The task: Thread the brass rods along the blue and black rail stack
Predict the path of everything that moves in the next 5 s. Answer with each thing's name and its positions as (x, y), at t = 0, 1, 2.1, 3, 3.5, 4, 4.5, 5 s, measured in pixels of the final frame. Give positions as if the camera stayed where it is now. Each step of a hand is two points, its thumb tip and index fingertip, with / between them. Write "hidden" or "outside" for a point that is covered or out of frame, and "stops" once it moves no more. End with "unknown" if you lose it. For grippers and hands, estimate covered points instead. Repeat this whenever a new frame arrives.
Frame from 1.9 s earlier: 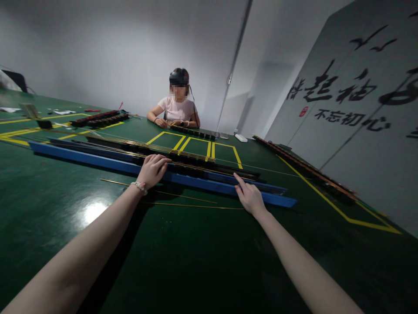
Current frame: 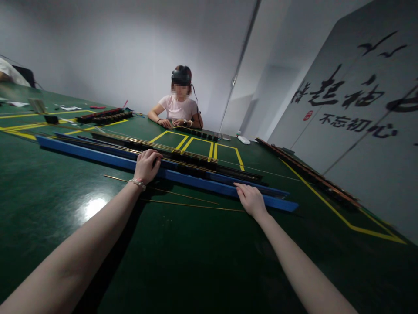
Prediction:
thin brass rod: (208, 208) (208, 207) (213, 207) (226, 196) (238, 180) (244, 180) (248, 178) (254, 180)
left hand: (160, 159)/(163, 159) (160, 157)/(159, 157) (163, 160)/(166, 158) (164, 160)/(168, 159) (176, 167)/(181, 158) (198, 173)/(200, 158) (197, 172)/(199, 156) (197, 174)/(205, 166)
right hand: (238, 188)/(234, 184) (211, 209)/(215, 209) (213, 205)/(213, 207) (219, 195)/(216, 195) (243, 183)/(240, 182) (245, 182)/(243, 180) (252, 181)/(249, 179) (252, 180)/(251, 179)

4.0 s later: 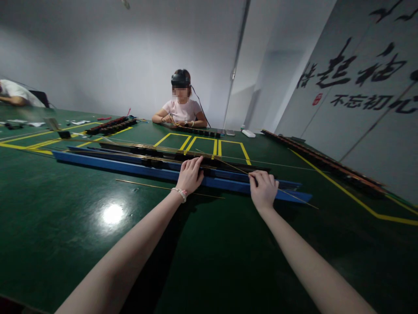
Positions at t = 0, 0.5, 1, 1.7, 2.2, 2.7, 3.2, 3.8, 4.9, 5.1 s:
thin brass rod: (250, 174) (254, 172) (261, 173) (263, 173) (262, 173) (263, 174) (263, 174) (259, 174) (250, 175) (249, 173)
left hand: (202, 171)/(203, 157) (201, 170)/(202, 155) (202, 173)/(209, 164) (206, 175)/(213, 167) (206, 174)/(212, 166) (206, 175)/(212, 164) (206, 175)/(213, 165) (206, 175)/(211, 165) (199, 169)/(201, 162) (200, 169)/(201, 162)
right hand: (252, 176)/(249, 175) (259, 175)/(256, 173) (259, 174)/(258, 173) (258, 173)/(264, 176) (258, 173)/(265, 175) (259, 172)/(265, 175) (260, 172)/(266, 175) (255, 173)/(261, 177) (253, 176)/(249, 175) (254, 176)/(249, 172)

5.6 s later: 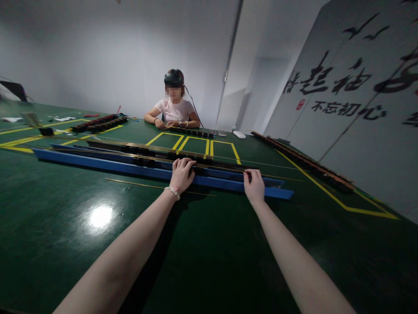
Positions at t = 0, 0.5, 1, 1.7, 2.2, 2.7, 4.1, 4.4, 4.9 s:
thin brass rod: (240, 172) (237, 171) (236, 173) (237, 171) (236, 171) (228, 170) (214, 167) (209, 167) (202, 166)
left hand: (192, 170)/(196, 163) (193, 168)/(195, 162) (190, 167)/(193, 163) (191, 169)/(195, 162) (192, 169)/(193, 163) (185, 167)/(187, 162) (159, 163)/(162, 158) (151, 163)/(154, 156) (151, 162)/(153, 155)
right hand: (245, 173)/(243, 172) (243, 174)/(240, 172) (242, 175)/(240, 173) (246, 173)/(241, 171) (244, 174)/(239, 171) (233, 178)/(229, 168) (239, 174)/(239, 167) (246, 173)/(243, 171) (242, 174)/(241, 170)

